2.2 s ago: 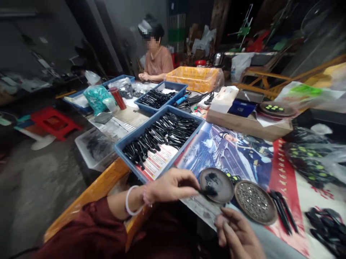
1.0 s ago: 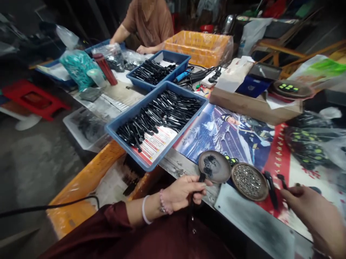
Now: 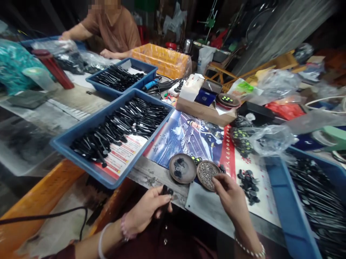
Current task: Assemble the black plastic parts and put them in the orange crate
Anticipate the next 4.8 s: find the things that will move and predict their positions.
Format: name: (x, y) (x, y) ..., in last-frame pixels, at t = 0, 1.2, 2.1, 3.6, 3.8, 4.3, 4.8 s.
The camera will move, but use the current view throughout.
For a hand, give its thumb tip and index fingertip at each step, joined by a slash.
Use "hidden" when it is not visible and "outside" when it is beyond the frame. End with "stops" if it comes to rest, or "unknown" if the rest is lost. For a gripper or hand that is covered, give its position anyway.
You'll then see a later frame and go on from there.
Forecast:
black plastic compass leg: (162, 199) (154, 199) (154, 205) (161, 211) (160, 215) (156, 195) (160, 199)
black plastic compass leg: (167, 202) (153, 203) (156, 208) (153, 211) (151, 212) (145, 195) (157, 200)
left hand: (172, 195)/(171, 200) (167, 198)/(162, 201) (168, 208)/(164, 210) (167, 209)/(165, 208) (167, 210)/(167, 209) (163, 184)/(159, 184) (167, 189)/(163, 190)
right hand: (212, 177)/(211, 178) (183, 165)/(184, 165) (173, 197)/(171, 199) (169, 208)/(168, 204) (168, 207)/(168, 204) (162, 210)/(162, 195) (165, 210)/(165, 212)

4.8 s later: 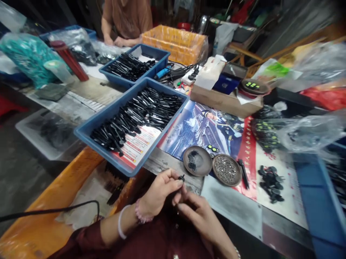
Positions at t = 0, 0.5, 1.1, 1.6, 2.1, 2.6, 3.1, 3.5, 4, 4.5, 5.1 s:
black plastic compass leg: (176, 189) (187, 201) (186, 196) (187, 195) (184, 192) (186, 194) (188, 194) (187, 194) (187, 197) (186, 198) (185, 195)
black plastic compass leg: (178, 191) (190, 204) (189, 199) (189, 197) (186, 194) (188, 197) (189, 197) (188, 196) (188, 200) (188, 200) (186, 196)
left hand: (183, 180)/(179, 181) (196, 197)/(191, 201) (194, 190)/(189, 196) (196, 191)/(190, 193) (192, 189)/(187, 190) (192, 194)/(188, 194) (192, 195)/(188, 195) (191, 194)/(188, 195) (191, 200)/(190, 193) (192, 202)/(192, 190) (193, 196)/(189, 193)
right hand: (181, 199)/(180, 201) (195, 199)/(191, 197) (195, 192)/(188, 191) (262, 168)/(261, 168) unknown

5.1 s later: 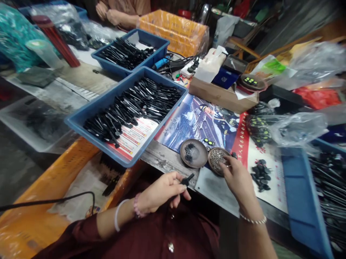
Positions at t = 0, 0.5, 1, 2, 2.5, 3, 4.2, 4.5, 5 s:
black plastic compass leg: (181, 185) (181, 182) (180, 179) (179, 182) (182, 188) (183, 189) (180, 184) (183, 190) (186, 201)
black plastic compass leg: (182, 186) (182, 183) (181, 180) (180, 184) (183, 189) (184, 190) (181, 186) (184, 191) (186, 203)
black compass head with stem: (187, 180) (186, 177) (185, 176) (186, 177) (190, 183) (188, 187) (187, 181) (191, 187) (197, 204)
left hand: (189, 186)/(185, 184) (189, 182)/(185, 180) (186, 181)/(183, 178) (185, 184)/(187, 178) (184, 193)/(189, 186) (191, 188)/(188, 195) (185, 187)/(189, 181) (189, 190)/(190, 188) (192, 208)/(198, 204)
right hand: (219, 163)/(220, 159) (222, 162)/(222, 164) (225, 164)/(226, 163) (188, 184)/(189, 180) (186, 185)/(193, 174) (194, 183)/(193, 185) (192, 172)/(194, 183) (193, 175)/(185, 178) (183, 201)/(185, 178)

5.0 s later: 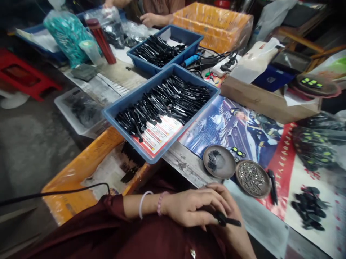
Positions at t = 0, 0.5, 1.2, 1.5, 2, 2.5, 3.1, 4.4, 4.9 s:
black plastic compass leg: (210, 212) (213, 234) hidden hidden hidden hidden hidden (189, 186) (193, 182)
black plastic compass leg: (210, 214) (213, 236) hidden hidden hidden hidden hidden (191, 188) (194, 184)
black compass head with stem: (224, 219) (223, 241) hidden hidden hidden hidden hidden (200, 173) (202, 166)
black cap with green dot: (235, 150) (235, 150) (235, 150) (235, 150) (235, 150) (235, 150) (235, 150) (233, 149) (225, 162)
left hand: (218, 223)/(225, 221) (212, 241)/(222, 235) (209, 242)/(207, 244) (208, 241)/(205, 245) (206, 246)/(206, 248) (207, 247)/(202, 245) (204, 245)/(200, 245) (200, 177)/(197, 175) (203, 170)/(199, 168)
right hand: (208, 212)/(208, 186) (208, 225)/(208, 201) (215, 229)/(202, 217) (209, 238)/(214, 234) (212, 244)/(216, 243) (203, 238)/(209, 240) (206, 242)/(207, 244) (234, 149)/(233, 151) (226, 164)/(224, 156)

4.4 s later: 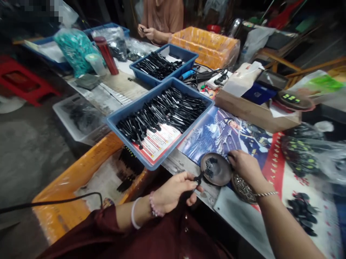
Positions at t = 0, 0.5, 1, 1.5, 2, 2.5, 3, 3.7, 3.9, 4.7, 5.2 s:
black plastic compass leg: (189, 192) (192, 188) (197, 186) (195, 188) (193, 193) (205, 198) (203, 199) (201, 197) (201, 196) (202, 188) (203, 188)
black plastic compass leg: (190, 194) (193, 190) (199, 188) (197, 190) (194, 196) (208, 201) (206, 202) (202, 200) (202, 198) (203, 191) (205, 191)
black compass head with stem: (198, 179) (201, 172) (206, 172) (204, 172) (203, 177) (211, 184) (209, 185) (215, 189) (216, 188) (212, 185) (211, 184)
black cap with green dot: (229, 156) (222, 168) (214, 177) (208, 179) (210, 185) (210, 188) (208, 188) hidden hidden (212, 187) (210, 185)
left hand: (199, 183)/(195, 181) (202, 176)/(197, 174) (209, 175)/(204, 173) (206, 176)/(202, 176) (205, 181)/(202, 180) (206, 190)/(207, 184) (205, 192)/(209, 187) (207, 200)/(215, 193) (207, 196)/(214, 190) (207, 191)/(207, 186) (204, 191)/(204, 187)
right hand: (230, 156)/(229, 158) (223, 170)/(220, 163) (215, 181)/(212, 176) (212, 184)/(207, 177) (212, 189)/(209, 179) (209, 190)/(211, 184) (207, 193)/(209, 186) (221, 190)/(215, 202) (218, 189)/(210, 196) (218, 186)/(212, 194) (207, 186)/(204, 193)

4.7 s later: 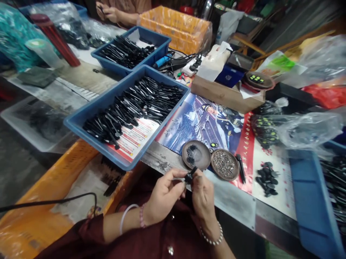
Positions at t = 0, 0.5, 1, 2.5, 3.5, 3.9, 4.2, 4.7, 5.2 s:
black plastic compass leg: (181, 180) (182, 180) (182, 184) (179, 187) (173, 189) (168, 191) (164, 196) (171, 190) (172, 185)
black plastic compass leg: (182, 182) (183, 182) (183, 185) (181, 189) (176, 191) (171, 193) (178, 199) (175, 192) (174, 187)
black compass head with stem: (190, 175) (188, 174) (188, 180) (185, 174) (178, 167) (172, 172) (173, 175) (176, 173) (178, 173)
black cap with green dot: (189, 178) (187, 176) hidden hidden (177, 171) (172, 175) (173, 179) (176, 176) (176, 175)
left hand: (185, 182)/(186, 176) (183, 182)/(183, 178) (184, 185)/(186, 180) (182, 184)/(183, 181) (178, 184)/(177, 189) (170, 190)/(170, 194) (167, 200)/(178, 191) (177, 185)/(181, 185) (171, 183)/(182, 176)
right hand: (195, 175)/(191, 183) (184, 177)/(183, 184) (197, 171)/(213, 164) (184, 174)/(183, 192) (171, 192)/(178, 205) (167, 200)/(176, 210) (176, 207)/(184, 218) (175, 187)/(180, 196) (172, 176)/(176, 183)

